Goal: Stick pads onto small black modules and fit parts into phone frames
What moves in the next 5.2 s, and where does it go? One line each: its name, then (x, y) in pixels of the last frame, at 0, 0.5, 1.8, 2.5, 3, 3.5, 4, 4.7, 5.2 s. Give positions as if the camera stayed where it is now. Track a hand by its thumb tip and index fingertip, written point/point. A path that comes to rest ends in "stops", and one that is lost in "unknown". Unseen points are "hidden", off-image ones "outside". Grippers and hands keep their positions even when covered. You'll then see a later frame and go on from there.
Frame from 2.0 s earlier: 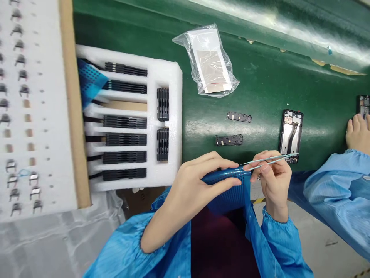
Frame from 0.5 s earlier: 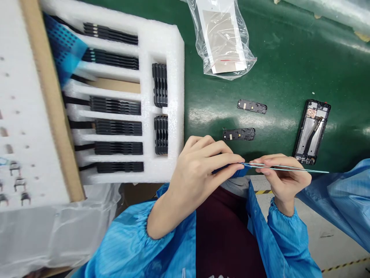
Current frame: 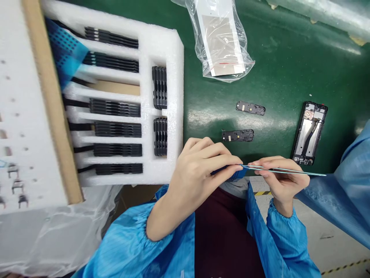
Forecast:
light blue tweezers: (284, 171) (284, 172) (282, 168) (282, 169) (286, 168) (288, 142) (287, 142) (283, 155) (291, 147)
left hand: (240, 163)/(241, 165) (239, 162)/(240, 165) (239, 163)/(240, 162) (238, 161)/(239, 161) (239, 161)/(240, 158) (239, 158)/(243, 156) stops
right hand: (255, 172)/(262, 166) (254, 172)/(262, 165) (256, 168)/(262, 164) (254, 170)/(262, 164) (258, 166)/(265, 162) (264, 135)/(267, 134) (263, 135)/(266, 134) (259, 144)/(263, 138) (269, 141)/(272, 140)

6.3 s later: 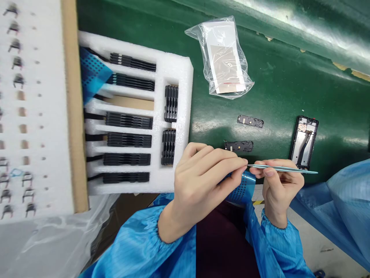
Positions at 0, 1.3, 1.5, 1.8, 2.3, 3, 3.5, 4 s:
light blue tweezers: (282, 168) (288, 162) (284, 164) (280, 165) (280, 167) (261, 180) (267, 178) (267, 177)
blue film sheet of pads: (239, 188) (238, 175) (238, 175) stops
left hand: (240, 159)/(246, 166) (236, 154)/(243, 154) stops
right hand: (262, 167)/(265, 165) (265, 153)/(269, 151) (260, 154)/(265, 149) (257, 154)/(261, 149) (257, 156)/(262, 149) (250, 164)/(255, 159) (252, 161)/(255, 156) (253, 160)/(254, 155)

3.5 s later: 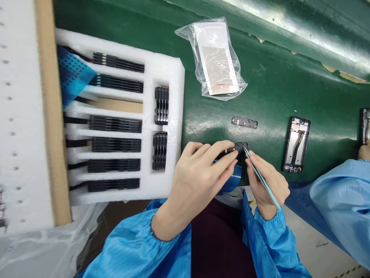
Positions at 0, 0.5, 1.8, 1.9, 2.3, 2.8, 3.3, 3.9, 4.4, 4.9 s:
light blue tweezers: (262, 178) (262, 177) (258, 182) (257, 181) (257, 181) (256, 182) (256, 180) (256, 182) (256, 181) (306, 181)
right hand: (247, 162)/(250, 157) (248, 161)/(249, 156) (246, 166)/(249, 159) (246, 165)/(249, 159) (246, 166)/(248, 158) (247, 167)/(248, 160) (246, 166)/(248, 159) (247, 168)/(247, 160) (245, 167)/(248, 160) (282, 160)/(273, 153)

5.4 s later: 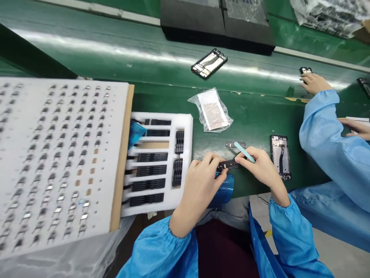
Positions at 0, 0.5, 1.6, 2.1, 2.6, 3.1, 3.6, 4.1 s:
light blue tweezers: (245, 152) (252, 138) (171, 178) (111, 188) (96, 197) (99, 196) (101, 193) (82, 217)
blue film sheet of pads: (223, 189) (220, 193) outside (56, 268) (55, 268) (60, 265) (61, 264) outside
small metal phone part: hidden hidden hidden (28, 230) (28, 230) (28, 230) (28, 230) outside
left hand: (221, 166)/(223, 164) (220, 165)/(223, 162) outside (64, 234)/(75, 221) (66, 232)/(74, 222) (69, 232)/(76, 220) (72, 232)/(76, 220) (0, 269)/outside
right hand: (237, 156)/(237, 160) (244, 140)/(243, 138) (160, 184)/(161, 188) (82, 206)/(113, 192) (73, 207)/(97, 198) (71, 205)/(101, 197) (75, 203)/(98, 197) (53, 228)/(86, 219)

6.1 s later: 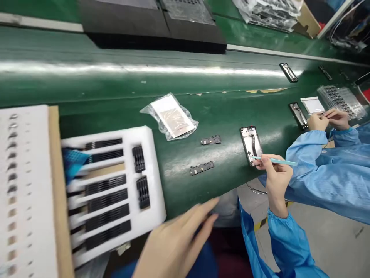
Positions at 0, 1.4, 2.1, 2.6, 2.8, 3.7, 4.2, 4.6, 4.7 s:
light blue tweezers: (275, 161) (257, 131) (258, 131) (248, 117) (203, 112) (201, 112) stops
blue film sheet of pads: hidden (217, 181) (220, 182) (218, 200) (166, 187) (173, 190) (174, 191) stops
small metal phone part: (252, 158) (241, 136) (242, 135) hidden hidden hidden hidden hidden hidden
right hand: (260, 155)/(260, 158) (245, 131)/(245, 135) (246, 129)/(247, 134) (230, 118)/(233, 121) (185, 116)/(196, 119) (182, 115)/(194, 118) (182, 115)/(193, 118) (185, 112)/(194, 116) (187, 111)/(194, 115)

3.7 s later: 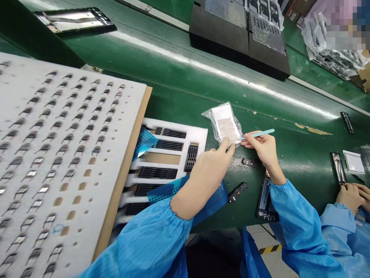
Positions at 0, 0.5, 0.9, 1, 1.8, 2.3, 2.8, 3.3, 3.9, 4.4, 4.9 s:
light blue tweezers: (257, 135) (258, 134) (261, 134) (263, 136) (258, 136) (259, 137) (270, 140) (297, 180) (297, 179) (297, 179) (296, 183)
blue film sheet of pads: (205, 199) (205, 200) (208, 200) (208, 200) (205, 201) (205, 201) (206, 200) (228, 204) (235, 198) (237, 195) (237, 194)
left hand: (218, 158)/(231, 145) (218, 158)/(232, 145) (219, 158)/(232, 145) (219, 158)/(232, 145) (219, 158)/(231, 144) (218, 158)/(231, 144) (216, 157)/(231, 144) (256, 180)/(267, 178) (258, 174)/(265, 173) (261, 171)/(266, 169) (262, 171)/(263, 170)
right hand: (243, 134)/(244, 136) (243, 133)/(245, 136) (249, 134)/(248, 136) (253, 135)/(250, 136) (245, 135)/(245, 137) (244, 136)/(245, 138) (259, 138)/(259, 141) (287, 171)/(285, 174) (287, 170)/(283, 174) (289, 170)/(283, 173) (287, 174)/(282, 177)

